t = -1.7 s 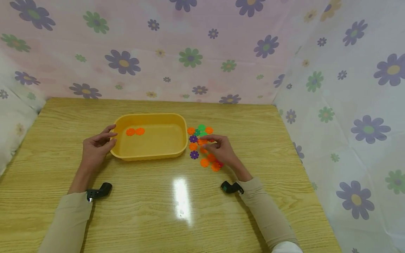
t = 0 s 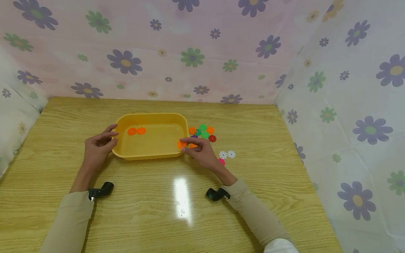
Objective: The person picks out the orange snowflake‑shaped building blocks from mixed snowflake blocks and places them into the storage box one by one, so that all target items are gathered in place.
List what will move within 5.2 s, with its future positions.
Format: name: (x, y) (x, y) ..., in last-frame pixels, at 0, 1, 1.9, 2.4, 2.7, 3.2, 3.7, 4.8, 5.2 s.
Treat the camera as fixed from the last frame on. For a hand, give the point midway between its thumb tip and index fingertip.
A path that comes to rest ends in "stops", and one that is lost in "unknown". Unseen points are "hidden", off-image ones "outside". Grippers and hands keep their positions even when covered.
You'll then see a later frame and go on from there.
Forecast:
orange snowflake block: (182, 145) (173, 143) (168, 139) (163, 138) (162, 135) (160, 133) (156, 133) (154, 137) (151, 132)
right hand: (185, 146) (177, 144) (170, 138) (165, 136) (164, 135) (162, 133) (158, 133) (156, 138) (153, 132)

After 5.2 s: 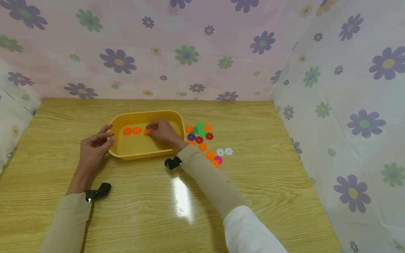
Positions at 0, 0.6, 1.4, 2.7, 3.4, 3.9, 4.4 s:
right hand: (149, 132) (148, 129) (147, 129) (147, 125) (174, 98) (206, 118) (211, 125)

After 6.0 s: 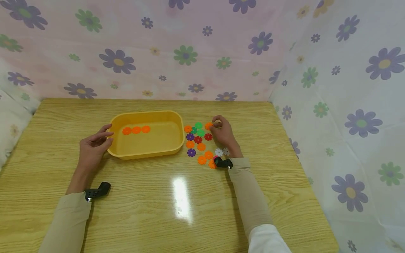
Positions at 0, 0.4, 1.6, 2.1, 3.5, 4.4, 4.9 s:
orange snowflake block: (209, 126) (207, 128) (180, 125) (168, 130) (160, 128) (156, 128) (156, 129)
right hand: (214, 125) (211, 125) (184, 125) (172, 129) (162, 128) stops

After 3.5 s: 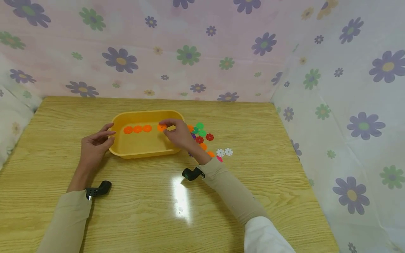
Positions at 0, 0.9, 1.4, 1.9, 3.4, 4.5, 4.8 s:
right hand: (164, 128) (161, 127) (161, 128) (160, 129) (158, 129) (153, 119) (158, 109)

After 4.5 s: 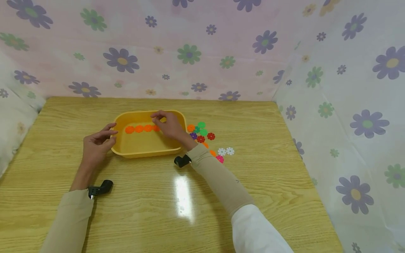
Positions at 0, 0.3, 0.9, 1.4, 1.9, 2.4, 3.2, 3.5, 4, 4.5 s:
orange snowflake block: (206, 145) (206, 145) (206, 145) (206, 145) (206, 145) (202, 146) (201, 146) (202, 147) (201, 145) (195, 142)
right hand: (155, 119) (159, 108) (198, 105) (208, 138) (206, 146) (206, 146) (206, 147) (206, 147) (205, 144) (198, 141)

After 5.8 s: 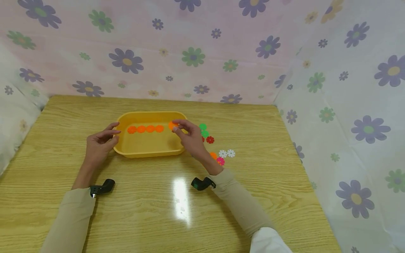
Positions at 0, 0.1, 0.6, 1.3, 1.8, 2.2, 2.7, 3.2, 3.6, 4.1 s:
orange snowflake block: (173, 126) (171, 124) (162, 123) (164, 125) stops
right hand: (176, 126) (174, 125) (165, 122) (166, 125) (166, 127) (166, 128) (170, 128) stops

